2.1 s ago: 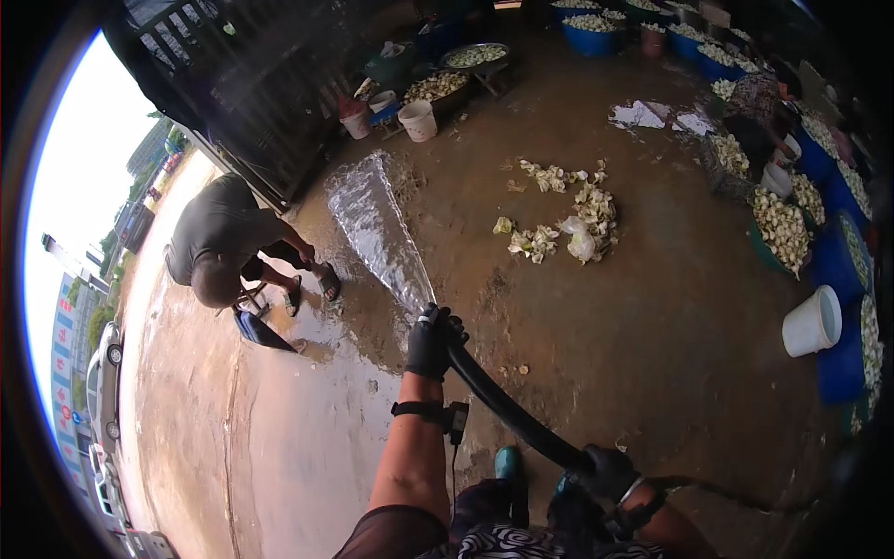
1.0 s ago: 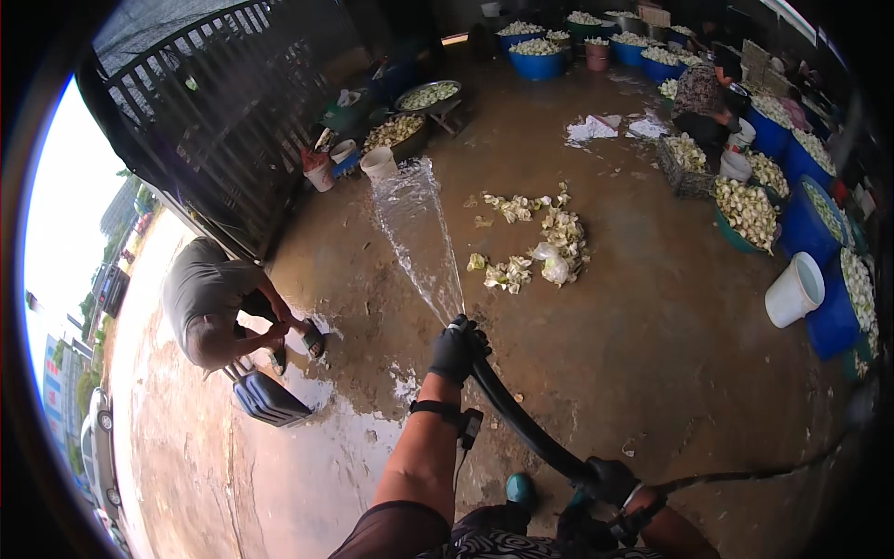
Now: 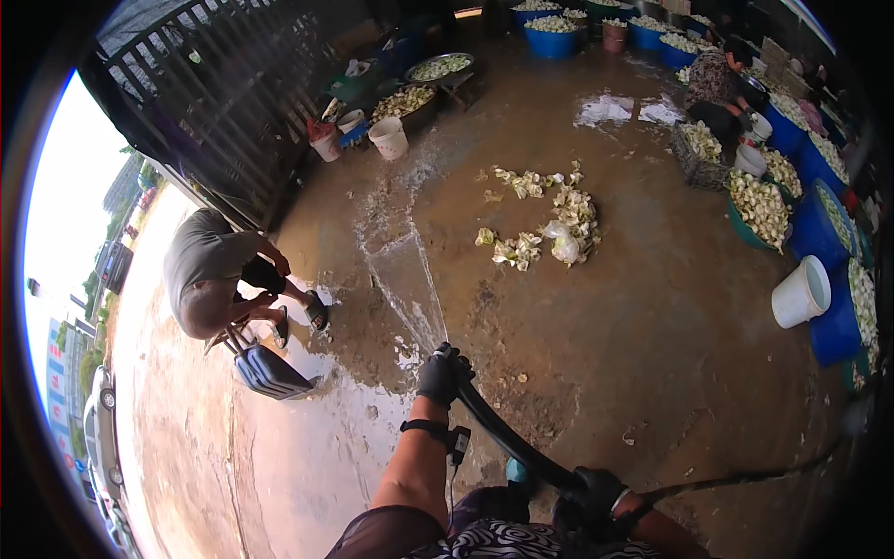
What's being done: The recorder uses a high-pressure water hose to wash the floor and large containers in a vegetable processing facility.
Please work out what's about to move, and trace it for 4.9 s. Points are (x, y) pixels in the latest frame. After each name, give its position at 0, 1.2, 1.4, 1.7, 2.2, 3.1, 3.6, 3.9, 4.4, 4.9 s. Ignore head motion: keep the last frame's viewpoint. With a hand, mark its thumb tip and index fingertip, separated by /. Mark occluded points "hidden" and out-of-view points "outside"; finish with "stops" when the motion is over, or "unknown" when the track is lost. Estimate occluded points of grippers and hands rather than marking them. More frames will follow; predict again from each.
black water hose: (513, 442) (540, 458) (539, 465) (558, 477) (576, 486) (605, 494) (629, 504) (628, 503) (603, 509) (629, 521)
left hand: (448, 346)/(456, 350) (491, 374)/(494, 377) (493, 385)/(498, 389) (512, 394)/(515, 400) (549, 401)/(551, 407) (603, 411)/(601, 413) (641, 406)/(640, 406) (630, 410)/(628, 413) (549, 434)/(551, 440) (591, 437)/(590, 442)
right hand: (567, 492)/(574, 484) (584, 509)/(585, 497) (586, 516)/(596, 507) (605, 526)/(609, 518) (619, 547)/(618, 543) outside outside outside (647, 558)/(654, 543) outside/(666, 558)

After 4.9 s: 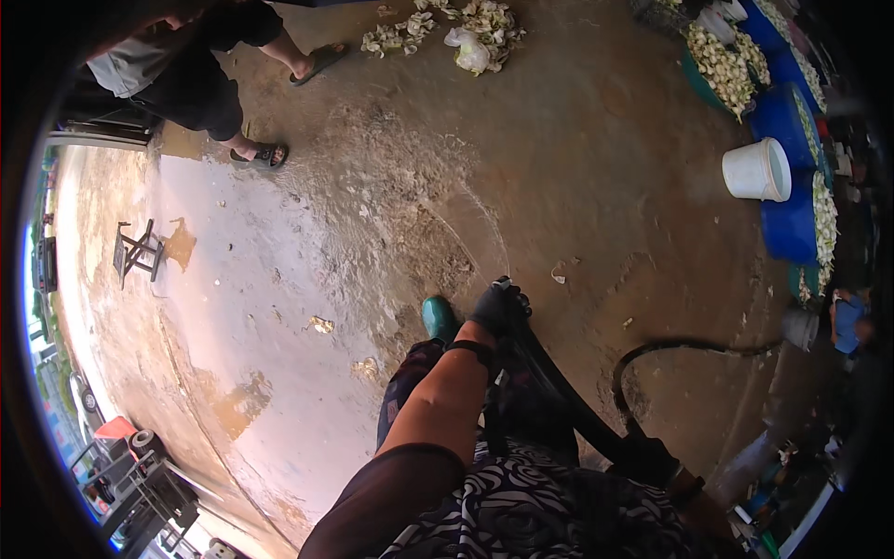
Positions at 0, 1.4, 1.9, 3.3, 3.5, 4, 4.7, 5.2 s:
black water hose: (566, 397) (505, 387) (460, 366) (430, 346) (411, 331) (378, 281) (363, 267) (401, 291)
left hand: (509, 279)/(509, 285) (414, 308)/(428, 311) (353, 305)/(359, 309) (317, 251)/(320, 252) (294, 234)/(297, 234) (251, 160)/(254, 161) (223, 133)/(221, 136) (267, 157)/(269, 162)
right hand: (611, 473)/(614, 451) (589, 434)/(601, 414) (559, 406)/(567, 383) (523, 401)/(527, 376) (509, 389)/(514, 365) (490, 352)/(507, 331) (477, 347)/(496, 321) (499, 365)/(519, 341)

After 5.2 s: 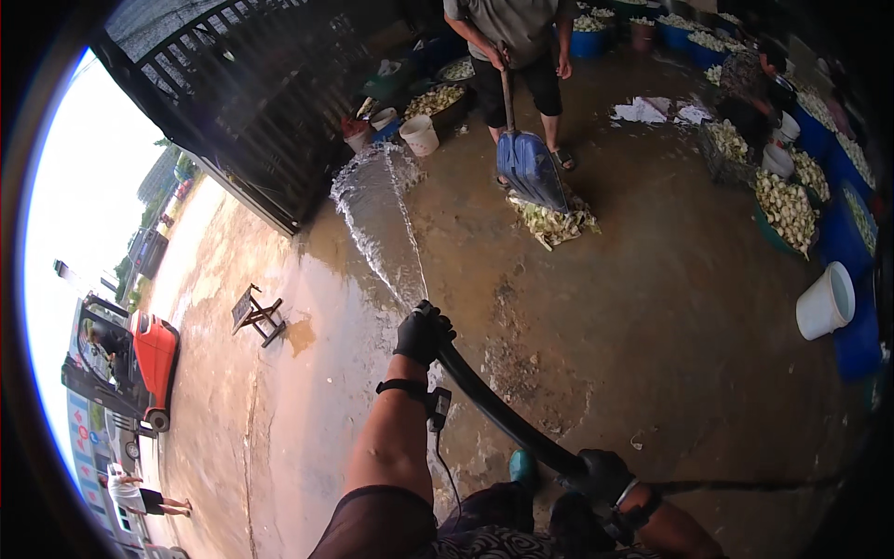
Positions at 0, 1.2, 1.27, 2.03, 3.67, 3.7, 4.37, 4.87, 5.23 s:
black water hose: (503, 416) (570, 491) (571, 489) (472, 436) (352, 260) (356, 258) (388, 271) (400, 260) (410, 293)
left hand: (429, 305)/(431, 309) (446, 315)/(453, 325) (443, 315)/(450, 327) (446, 314)/(451, 322) (335, 209)/(334, 210) (339, 209)/(338, 209) (382, 214)/(382, 216) (401, 191)/(403, 192) (418, 221)/(415, 221)
right hand: (560, 481)/(579, 468) (607, 536)/(607, 518) (610, 535)/(610, 517) (531, 549)/(550, 549) (381, 308)/(397, 306) (386, 306)/(401, 304) (412, 333)/(420, 335) (420, 341)/(427, 345) (436, 386)/(444, 391)

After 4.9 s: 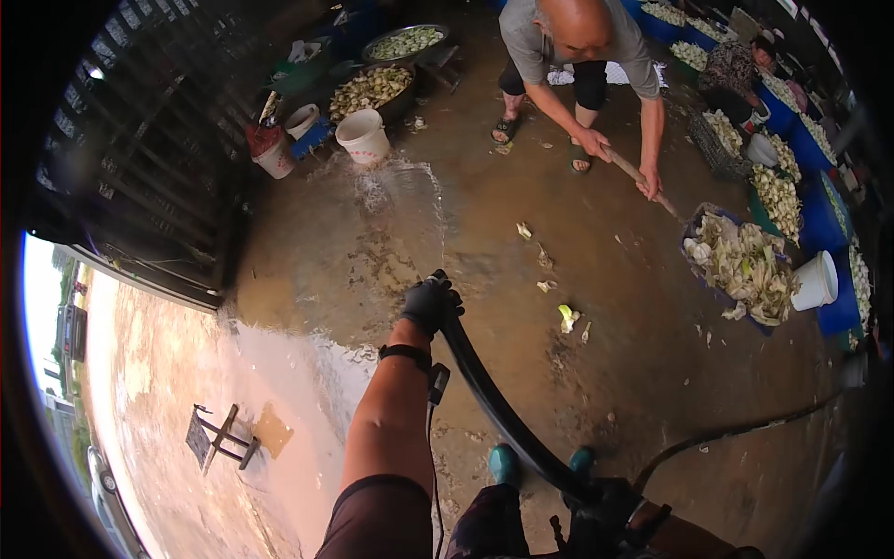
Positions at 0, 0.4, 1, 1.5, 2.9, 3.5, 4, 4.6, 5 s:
black water hose: (503, 416) (525, 449) (545, 497) (574, 540) (625, 546) (619, 526) (632, 509) (612, 485) (596, 474)
left hand: (441, 282)/(446, 282) (479, 325)/(477, 328) (510, 416)/(511, 413) (537, 448)/(542, 446) (636, 449)/(636, 451) (609, 428)/(608, 431) (639, 402)/(639, 403) (608, 355)/(609, 356) (570, 336)/(570, 338)
right hand: (579, 506)/(579, 500) (605, 531)/(605, 525) outside/(630, 553) outside outside outside outside outside outside

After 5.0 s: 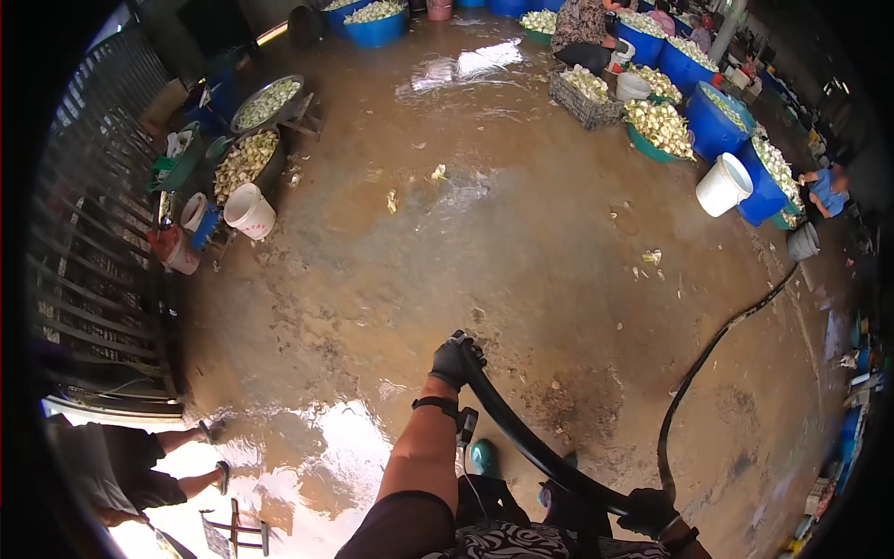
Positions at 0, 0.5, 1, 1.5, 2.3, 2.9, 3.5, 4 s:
black water hose: (534, 447) (528, 418) (472, 339) (447, 309) (348, 255) (356, 247) (363, 274) (368, 275)
left hand: (462, 334)/(463, 337) (457, 300)/(457, 302) (371, 263)/(371, 266) (375, 232)/(375, 234) (298, 209)/(296, 211) (304, 203)/(303, 205) (309, 228)/(307, 229) (324, 220)/(321, 222)
right hand: (619, 522)/(630, 512) (613, 494)/(624, 482) (581, 392)/(584, 379) (548, 386)/(560, 372) (427, 276)/(439, 273) (444, 275)/(450, 268) (452, 304)/(467, 299) (464, 312)/(475, 307)

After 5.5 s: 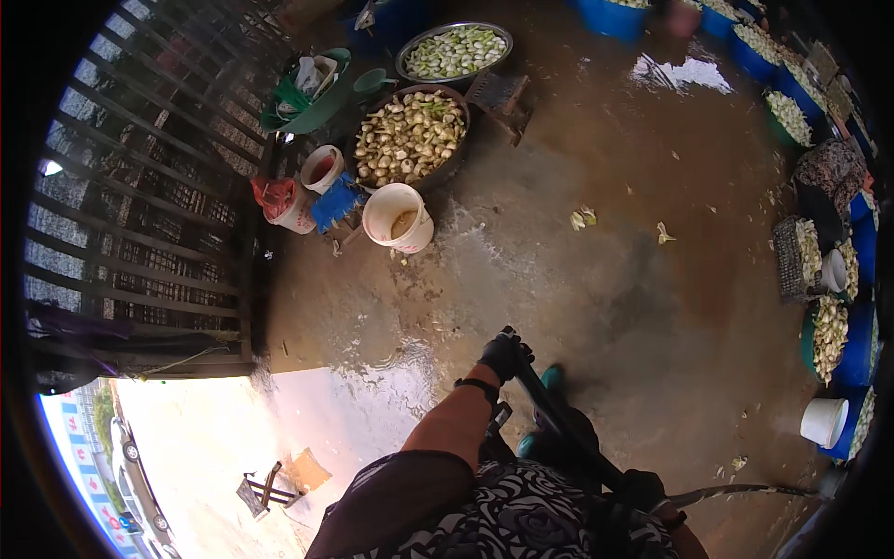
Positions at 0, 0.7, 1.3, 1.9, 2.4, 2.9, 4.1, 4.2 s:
black water hose: (563, 428) (505, 326) (502, 329) (486, 340) (488, 337) (472, 365) (514, 359) (519, 356)
white bucket with red print: (398, 219) (398, 219) (388, 218) (362, 403) (362, 403) (362, 403) hidden hidden
left hand: (510, 327)/(516, 336) (464, 257)/(468, 265) (395, 260)/(392, 260) (426, 290)/(439, 293) (421, 276)/(439, 277) (394, 314)/(401, 315) (477, 276)/(485, 282) (483, 271)/(491, 278)
right hand: (604, 499)/(620, 488) (539, 378)/(557, 377) (540, 379)/(559, 370) (548, 396)/(565, 393) (552, 396)/(567, 389) (548, 403)/(556, 400) (572, 431)/(575, 428) (572, 430)/(574, 427)

